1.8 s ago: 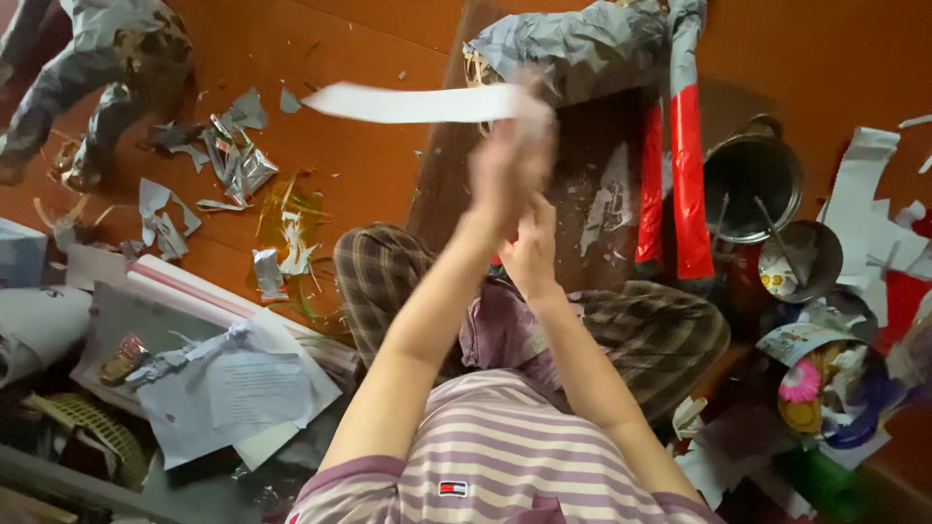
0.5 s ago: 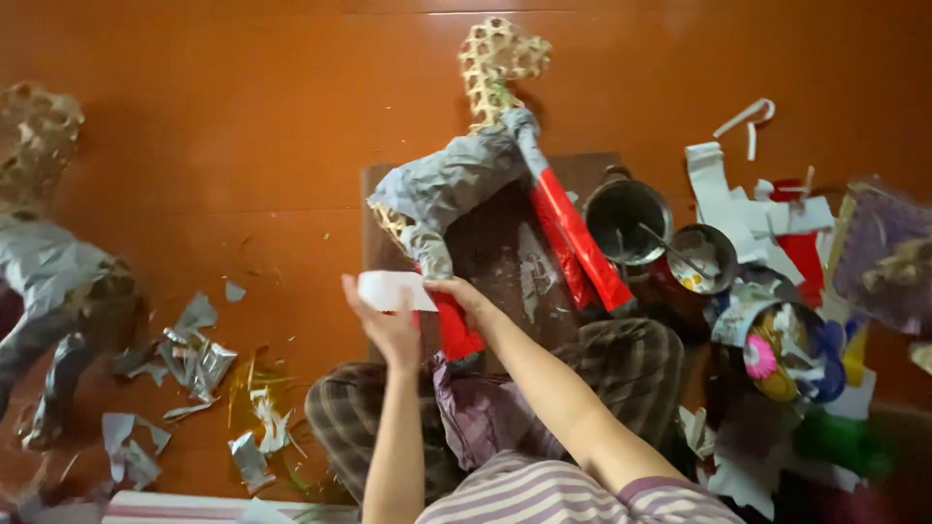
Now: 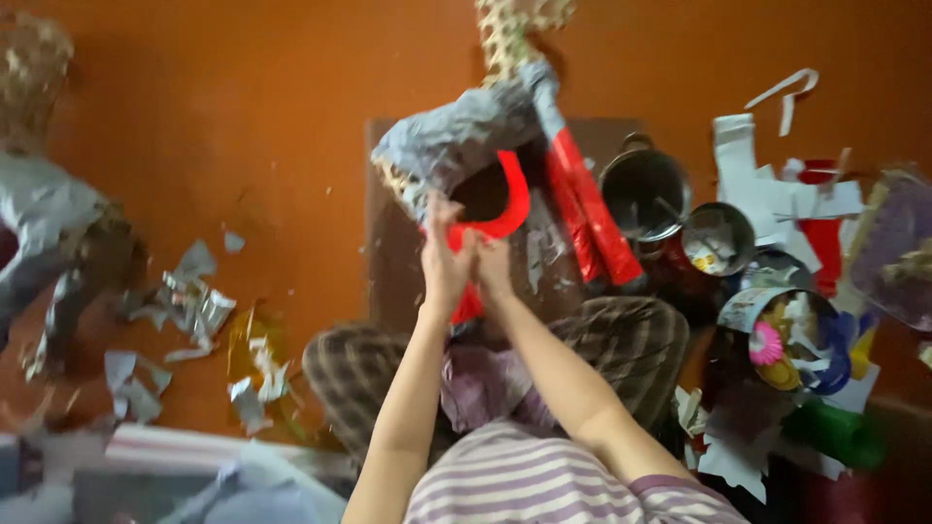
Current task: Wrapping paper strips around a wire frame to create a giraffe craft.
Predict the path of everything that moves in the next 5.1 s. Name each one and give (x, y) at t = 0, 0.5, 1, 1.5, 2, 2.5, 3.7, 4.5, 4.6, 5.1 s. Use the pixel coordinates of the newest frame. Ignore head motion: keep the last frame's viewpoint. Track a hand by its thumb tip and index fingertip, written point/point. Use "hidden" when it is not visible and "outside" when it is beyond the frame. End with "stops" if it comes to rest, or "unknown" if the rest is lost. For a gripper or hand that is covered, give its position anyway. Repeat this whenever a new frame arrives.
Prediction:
woven giraffe frame with red legs: (459, 134) (457, 143) (456, 140) (458, 152) (470, 150) (460, 163) (328, 86) (297, 134) stops
long red paper strip with white back: (507, 215) (455, 245) (441, 249) (401, 194) (417, 193) (407, 224) hidden hidden hidden hidden
left hand: (480, 238)/(431, 197) (470, 248)/(422, 227) (465, 258)/(419, 230) (453, 230)/(415, 203) (426, 193)/(399, 173) (402, 193)/(384, 178) (356, 303)/(281, 258) (348, 303)/(314, 281) (347, 304)/(310, 281) (342, 309)/(305, 286)
right hand: (460, 241)/(462, 239) (470, 236)/(476, 254) (427, 218)/(439, 217) (446, 224)/(428, 237) (442, 222)/(427, 246) (427, 229)/(417, 247) (420, 283)/(422, 224) (403, 298)/(399, 233) (380, 277)/(398, 204) (332, 227)/(333, 126)

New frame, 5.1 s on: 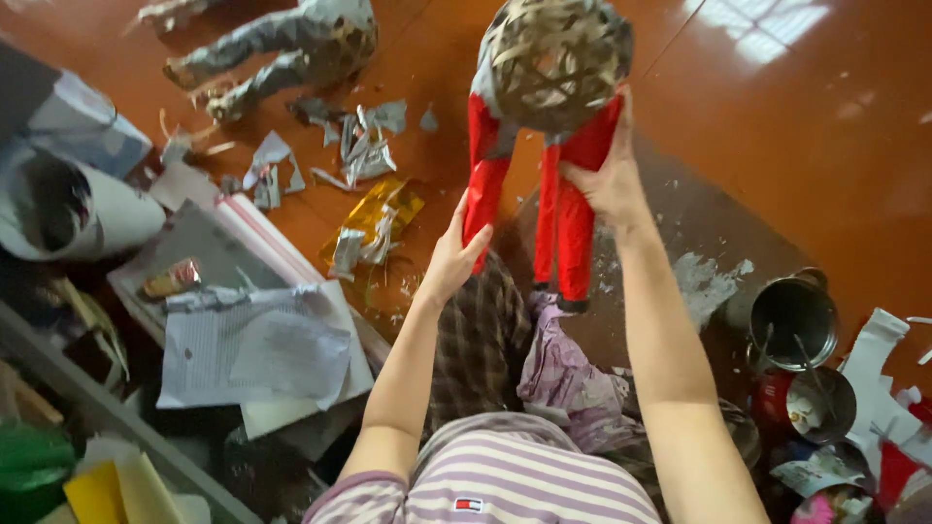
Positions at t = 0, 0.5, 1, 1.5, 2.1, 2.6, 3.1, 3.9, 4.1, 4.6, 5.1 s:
woven giraffe frame with red legs: (553, 70) (597, 87) (479, 91) (477, 81) stops
stack of red paper strips: (900, 469) (900, 469) (900, 469) (900, 469) (900, 469) (900, 469) (905, 480) (893, 471) (880, 464) outside outside
yellow paper strip: hidden hidden hidden hidden hidden hidden hidden hidden hidden (827, 464) (801, 475)
left hand: (494, 230)/(473, 192) (489, 220)/(462, 177) (425, 248)/(408, 202) (580, 305)/(594, 298) (667, 490)/(667, 481) (685, 484)/(689, 481) (694, 482)/(698, 480) (696, 480)/(701, 478) (699, 479)/(701, 476) (689, 475)/(693, 472) (678, 476)/(683, 472)
right hand: (547, 158)/(624, 77) (611, 168)/(651, 129) (646, 312)/(648, 297) (654, 367)/(646, 369) outside (840, 487)/(834, 488) (815, 460)/(847, 488) (825, 455)/(834, 467) (827, 453)/(828, 458) (880, 489)/(873, 482) outside

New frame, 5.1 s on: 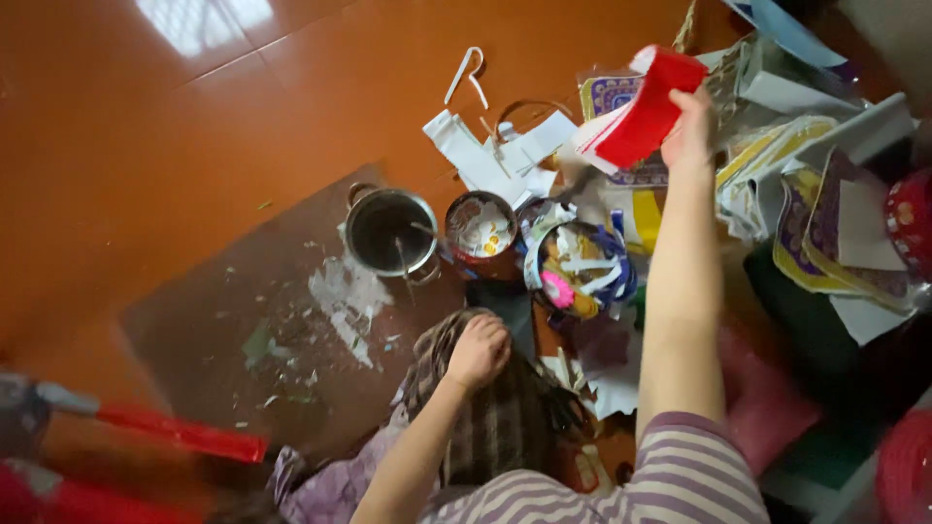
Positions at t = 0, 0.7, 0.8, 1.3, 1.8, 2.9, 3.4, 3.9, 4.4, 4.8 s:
stack of red paper strips: (644, 116) (537, 270) (535, 287) (560, 343) (567, 345) (570, 338) (569, 333) (546, 346) stops
yellow paper strip: (546, 222) (511, 330) (499, 334) (517, 256) stops
serrated red-and-white paper strips: hidden hidden hidden hidden hidden hidden hidden (514, 328) (393, 371) (337, 357)
left hand: (508, 346)/(505, 340) (461, 375)/(468, 359) (459, 384)/(466, 367) (456, 409)/(461, 387) (452, 407)/(460, 388) (453, 395)/(462, 378) (452, 397)/(461, 380) (450, 378)/(471, 372) (396, 388)/(384, 371) (369, 400)/(353, 387)
right hand: (673, 97)/(674, 70) (582, 252)/(553, 220) (574, 270)/(545, 237) (567, 337)/(568, 318) (573, 347)/(581, 334) (592, 339)/(598, 337) (589, 364)/(628, 341) (488, 390)/(477, 365) (402, 387)/(420, 393) (347, 354)/(355, 343)

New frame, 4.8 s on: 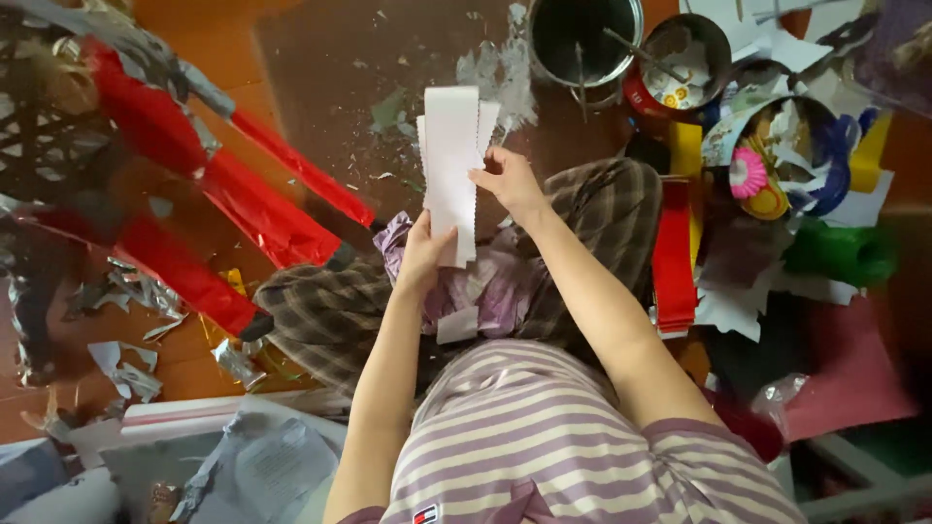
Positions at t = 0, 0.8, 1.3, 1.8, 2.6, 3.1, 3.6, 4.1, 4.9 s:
serrated red-and-white paper strips: (451, 172) (411, 158) stops
short white paper pieces: (486, 124) (515, 133) (535, 121) (523, 103) stops
serrated red-and-white paper strip: hidden hidden hidden hidden hidden (556, 220) (391, 141) stops
stained purple cloth: (473, 291) (471, 280) (455, 284) (455, 268) (456, 279) stops
left hand: (464, 230)/(451, 211) (448, 254)/(421, 230) (459, 338)/(456, 333) (457, 324)/(457, 324) (478, 327)/(495, 301) (511, 266)/(514, 220) (418, 187)/(391, 172) (413, 193)/(396, 175) (416, 188)/(407, 173)
right hand: (463, 173)/(473, 165) (519, 148)/(523, 143) (524, 140)/(552, 107) (689, 247)/(689, 242) (707, 282)/(700, 269) (601, 202)/(601, 186) (679, 266)/(688, 262) (659, 281)/(684, 270) (660, 307)/(667, 273)

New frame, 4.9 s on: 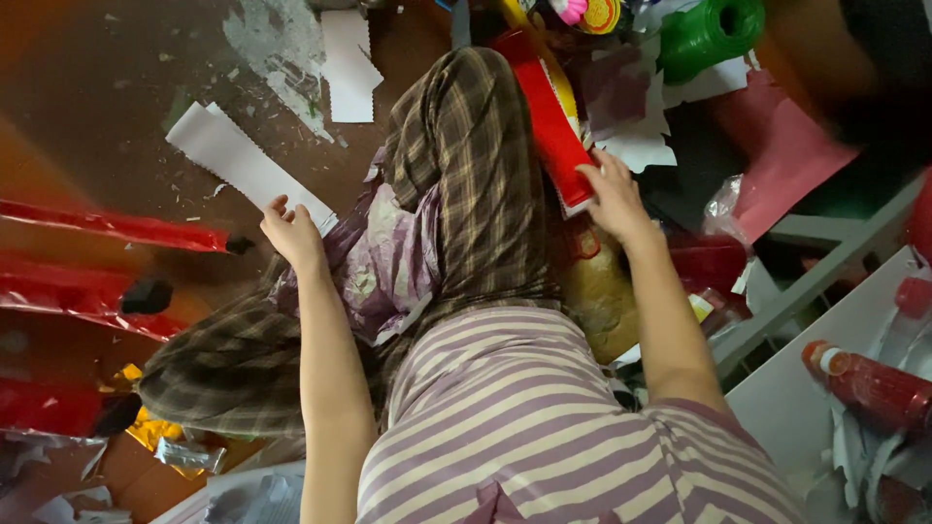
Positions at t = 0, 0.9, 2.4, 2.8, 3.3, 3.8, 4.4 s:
serrated red-and-white paper strips: hidden (503, 184) (334, 168) (256, 182) (244, 167) stops
serrated white paper strip: hidden (510, 226) (506, 174) (504, 189) (416, 195) outside hidden
left hand: (302, 208)/(284, 198) (440, 210)/(414, 140) (325, 190)/(306, 169) (233, 184)/(212, 173) (403, 188)/(364, 139) (443, 205)/(433, 176) (438, 231)/(435, 205)
right hand: (589, 201)/(579, 166) (527, 191)/(514, 193) (464, 111)/(472, 136) (484, 109)/(473, 139) (403, 150)/(405, 154) outside (545, 103)/(543, 92)

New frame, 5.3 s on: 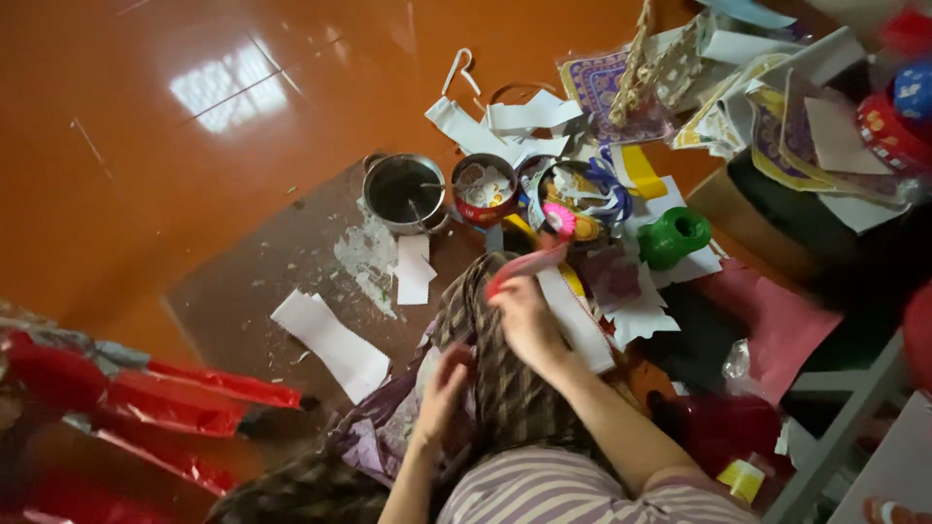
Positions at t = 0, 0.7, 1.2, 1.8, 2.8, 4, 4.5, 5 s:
serrated red-and-white paper strips: (524, 268) (403, 370) (409, 382) (419, 343) (343, 344) hidden hidden hidden
left hand: (460, 370)/(463, 347) (407, 380)/(405, 371) (418, 395)/(394, 358) (423, 397)/(398, 361) (358, 374)/(338, 362) (180, 458)/(195, 431) outside (352, 452)/(371, 405)
right hand: (500, 309)/(489, 306) (403, 373)/(393, 348) (404, 342)/(400, 329) (421, 331)/(426, 302) (575, 320)/(588, 300) unknown

